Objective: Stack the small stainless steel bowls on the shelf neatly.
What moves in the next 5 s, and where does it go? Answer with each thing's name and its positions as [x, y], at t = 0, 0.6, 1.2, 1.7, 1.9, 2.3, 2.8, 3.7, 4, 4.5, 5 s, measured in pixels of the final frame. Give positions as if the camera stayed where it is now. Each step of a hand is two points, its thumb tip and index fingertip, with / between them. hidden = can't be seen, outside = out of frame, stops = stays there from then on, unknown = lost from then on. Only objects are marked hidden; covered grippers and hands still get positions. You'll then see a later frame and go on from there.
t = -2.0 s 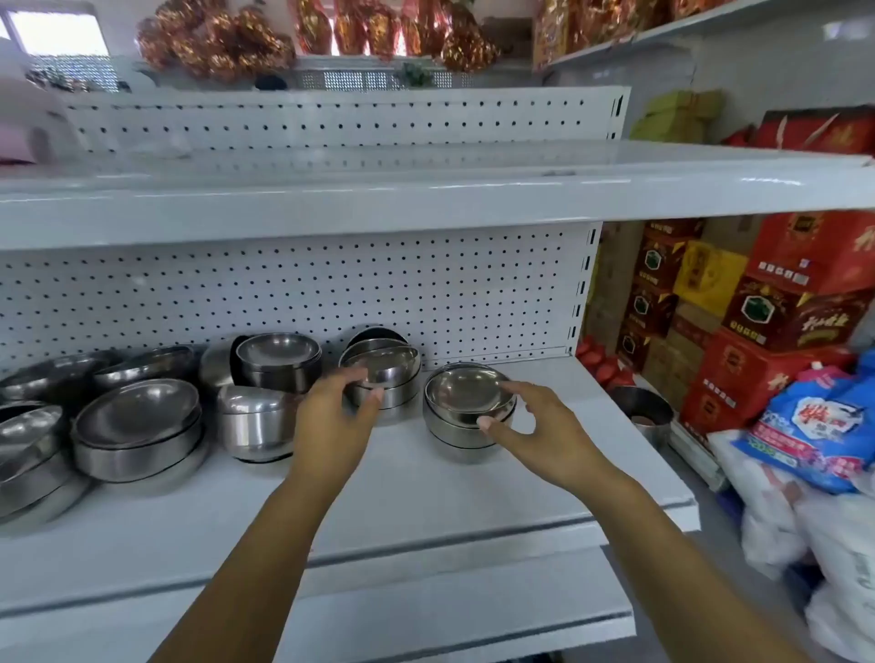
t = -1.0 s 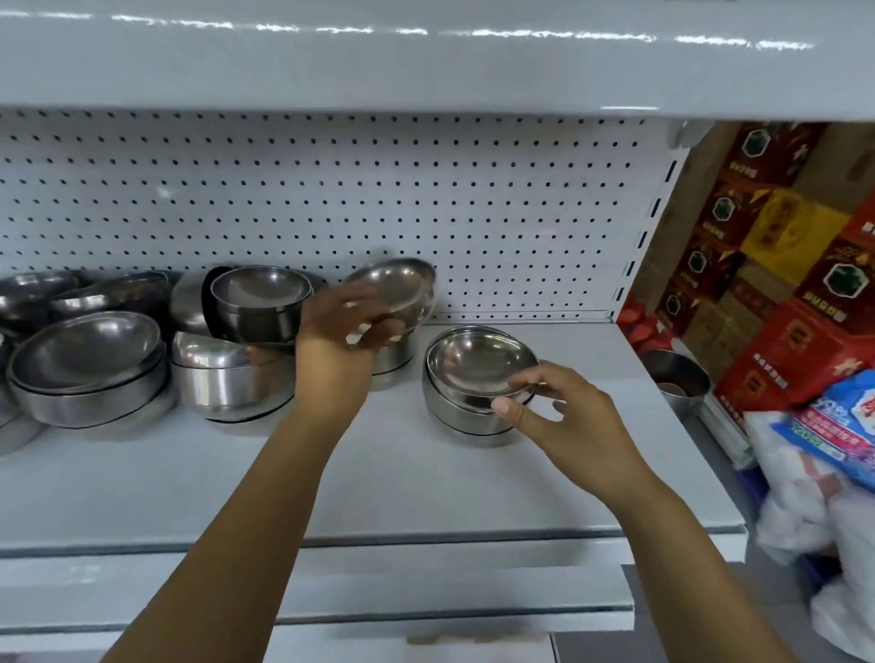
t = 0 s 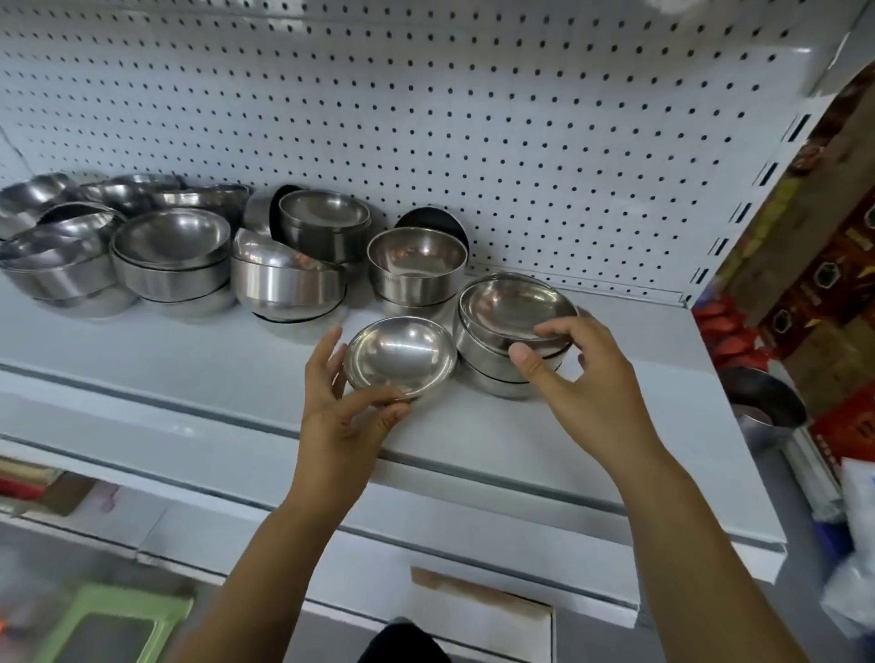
small stainless steel bowl: [401, 357] [397, 360] [399, 361] [361, 371] [318, 384] [287, 388] [304, 410] [336, 393] [342, 374] [338, 368] [335, 362]
small stainless steel bowl: [515, 312] [518, 312] [535, 285] [429, 291] [352, 309] [315, 338] [325, 358] [353, 345] [357, 330] [369, 331] [370, 331]
left hand: [408, 415]/[409, 400] [418, 417]/[330, 317] [414, 418]/[341, 319] [375, 431]/[318, 328] [338, 440]/[303, 344] [300, 432]/[302, 334] [285, 413]/[310, 341] [255, 320]/[268, 308] [281, 207]/[288, 200] [425, 206]/[426, 192] [435, 221]/[435, 219]
right hand: [514, 353]/[530, 334] [494, 344]/[532, 351] [508, 334]/[545, 334] [418, 364]/[454, 317] [336, 378]/[378, 317] [287, 401]/[356, 319] [288, 423]/[383, 325] [312, 396]/[409, 326] [311, 376]/[410, 313] [323, 377]/[420, 314] [320, 371]/[427, 313]

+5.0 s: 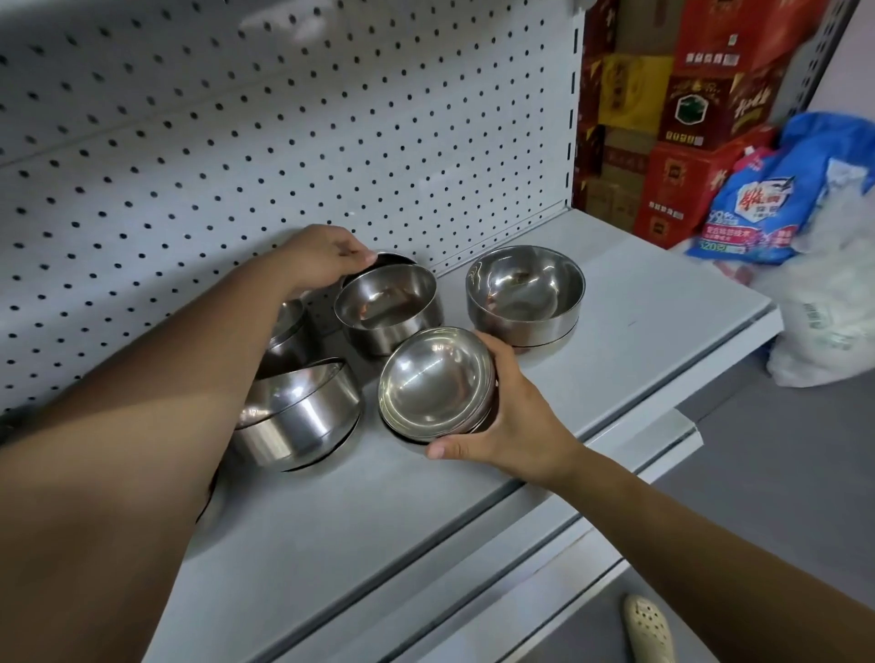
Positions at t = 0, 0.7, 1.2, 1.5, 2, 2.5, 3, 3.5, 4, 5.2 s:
small stainless steel bowl: [427, 436] [431, 437] [434, 435] [438, 435] [444, 435] [446, 439] [460, 444] [465, 442] stops
small stainless steel bowl: [437, 383] [438, 383] [439, 383] [440, 384] [449, 419] [451, 421] [462, 427] stops
small stainless steel bowl: [383, 261] [378, 257] [365, 202] [378, 261] [417, 352] [434, 367] [434, 380] [434, 385] [427, 384] [443, 383]
small stainless steel bowl: [290, 390] [290, 390] [290, 390] [290, 390] [290, 390] [290, 390] [290, 390] [290, 390] [276, 397] [371, 364]
left hand: [376, 258]/[372, 258] [380, 233]/[367, 220] [358, 194]/[338, 161] [333, 215]/[335, 237] [350, 301]/[354, 334] [348, 352]/[368, 396] [374, 389]/[390, 442] [366, 419]/[389, 420] [322, 374]/[232, 380] [405, 423]/[322, 407]
right hand: [427, 454]/[460, 333] [427, 456]/[458, 334] [430, 459]/[460, 336] [435, 456]/[460, 339] [441, 456]/[462, 345] [454, 447]/[458, 351] [460, 448]/[456, 344] [450, 471]/[452, 339] [447, 474]/[448, 341] [451, 479]/[453, 343]

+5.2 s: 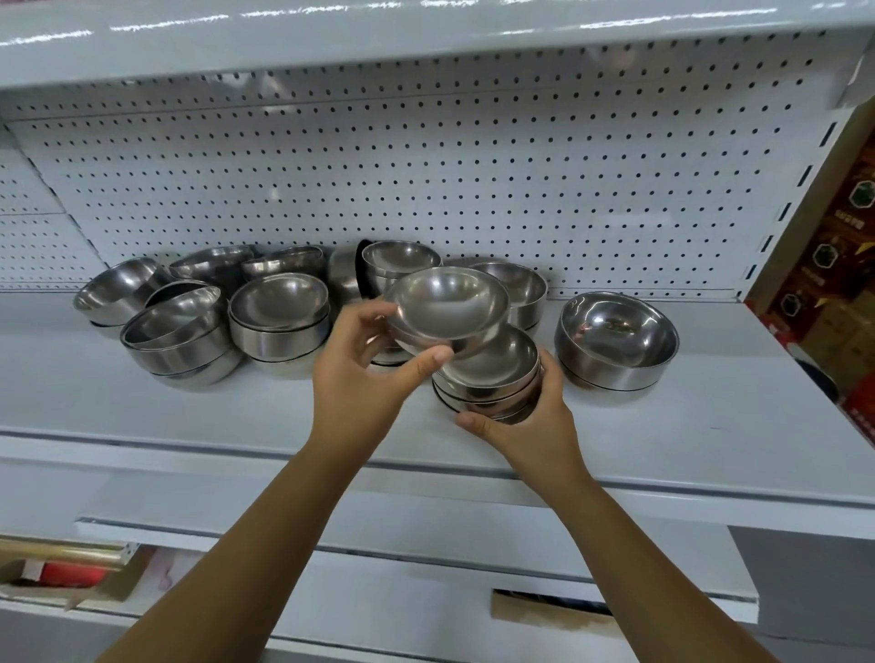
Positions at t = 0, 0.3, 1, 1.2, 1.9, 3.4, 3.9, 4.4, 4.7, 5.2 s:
small stainless steel bowl: [487, 409] [491, 417] [485, 419] [483, 423] [475, 422] [475, 422] [476, 422] [470, 428] [463, 427] [457, 422]
small stainless steel bowl: [487, 398] [491, 406] [487, 409] [483, 412] [475, 411] [476, 411] [477, 413] [473, 415] [467, 416] [459, 412]
small stainless steel bowl: [495, 362] [499, 385] [487, 394] [483, 397] [474, 397] [477, 399] [477, 399] [475, 401] [470, 402] [462, 398]
small stainless steel bowl: [444, 309] [472, 331] [481, 348] [480, 350] [474, 352] [480, 371] [478, 381] [474, 384] [472, 384] [466, 382]
small stainless steel bowl: [279, 302] [279, 302] [279, 302] [279, 302] [282, 297] [469, 315] [471, 337] stops
left hand: [442, 357]/[399, 316] [463, 380]/[426, 332] [445, 376]/[433, 339] [438, 376]/[428, 339] [320, 316]/[299, 316] [452, 347]/[453, 351] [459, 372]/[461, 345] [446, 384]/[421, 310] [452, 385]/[429, 304] [440, 373]/[437, 302]
right hand: [454, 422]/[523, 340] [459, 428]/[522, 345] [458, 429]/[520, 345] [457, 433]/[520, 349] [447, 437]/[515, 349] [449, 436]/[512, 347] [449, 434]/[513, 348] [468, 423]/[513, 356] [466, 408]/[510, 352] [446, 438]/[514, 351]

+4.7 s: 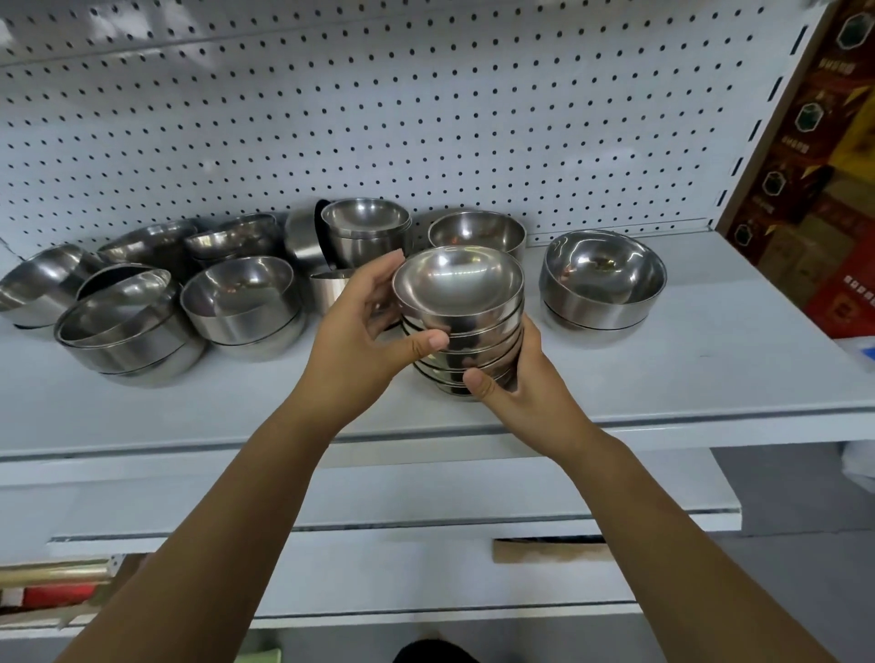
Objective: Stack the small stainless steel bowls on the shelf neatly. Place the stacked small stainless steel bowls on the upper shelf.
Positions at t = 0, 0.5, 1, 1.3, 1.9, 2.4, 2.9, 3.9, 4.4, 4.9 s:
small stainless steel bowl: [458, 387] [450, 383] [470, 415] [627, 476] outside hidden hidden hidden hidden hidden
small stainless steel bowl: [461, 375] [451, 372] [476, 401] [638, 465] outside hidden hidden hidden hidden hidden
small stainless steel bowl: [462, 360] [452, 357] [482, 384] [654, 448] outside hidden hidden hidden hidden hidden
small stainless steel bowl: [462, 340] [454, 339] [489, 365] [673, 426] outside hidden hidden hidden hidden hidden
small stainless steel bowl: [458, 287] [451, 286] [496, 294] [726, 352] hidden hidden hidden hidden hidden hidden
left hand: [443, 344]/[405, 260] [428, 331]/[414, 256] [469, 347]/[461, 252] [652, 405]/[652, 285] unknown
right hand: [459, 366]/[496, 303] [440, 401]/[500, 302] [462, 417]/[547, 342] [612, 477]/[741, 407] outside unknown

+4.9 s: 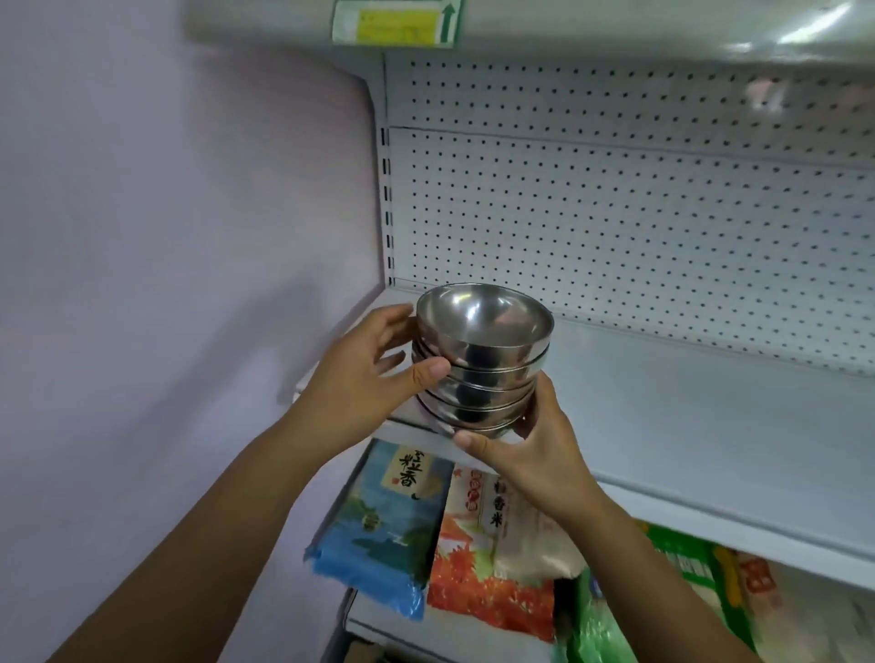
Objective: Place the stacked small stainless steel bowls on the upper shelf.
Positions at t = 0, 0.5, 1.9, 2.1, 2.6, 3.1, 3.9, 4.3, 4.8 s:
small stainless steel bowl: [474, 424] [438, 353] [415, 295] stops
small stainless steel bowl: [476, 411] [439, 341] [415, 287] stops
small stainless steel bowl: [479, 395] [438, 328] [416, 280] stops
small stainless steel bowl: [481, 376] [438, 312] [416, 269] stops
small stainless steel bowl: [484, 324] [437, 277] [417, 245] stops
left hand: [445, 369]/[422, 302] [412, 319]/[407, 289] [403, 274]/[403, 259] [402, 276]/[403, 260] stops
right hand: [453, 438]/[498, 367] [423, 359]/[458, 309] [406, 308]/[432, 277] [409, 300]/[436, 271] [432, 263]/[433, 247] [430, 273]/[435, 257] [435, 287]/[439, 269] [436, 293]/[444, 275] [434, 294]/[444, 277]

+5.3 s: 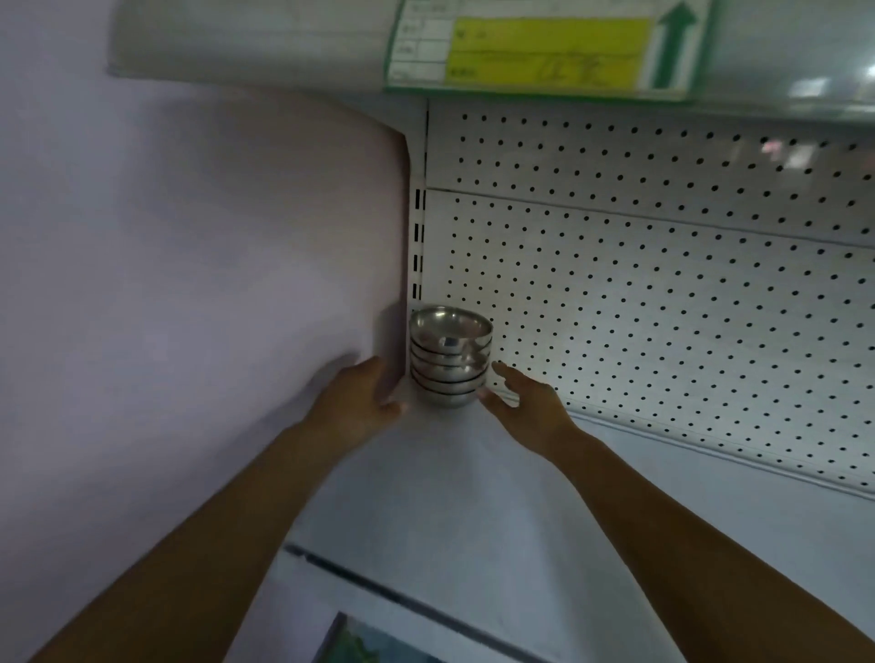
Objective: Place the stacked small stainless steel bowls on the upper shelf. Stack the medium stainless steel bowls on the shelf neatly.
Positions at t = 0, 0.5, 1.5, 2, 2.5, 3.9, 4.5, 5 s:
left hand: [412, 408]/[386, 380] outside/[326, 604] unknown
right hand: [475, 394]/[495, 365] [509, 624]/[492, 532] unknown

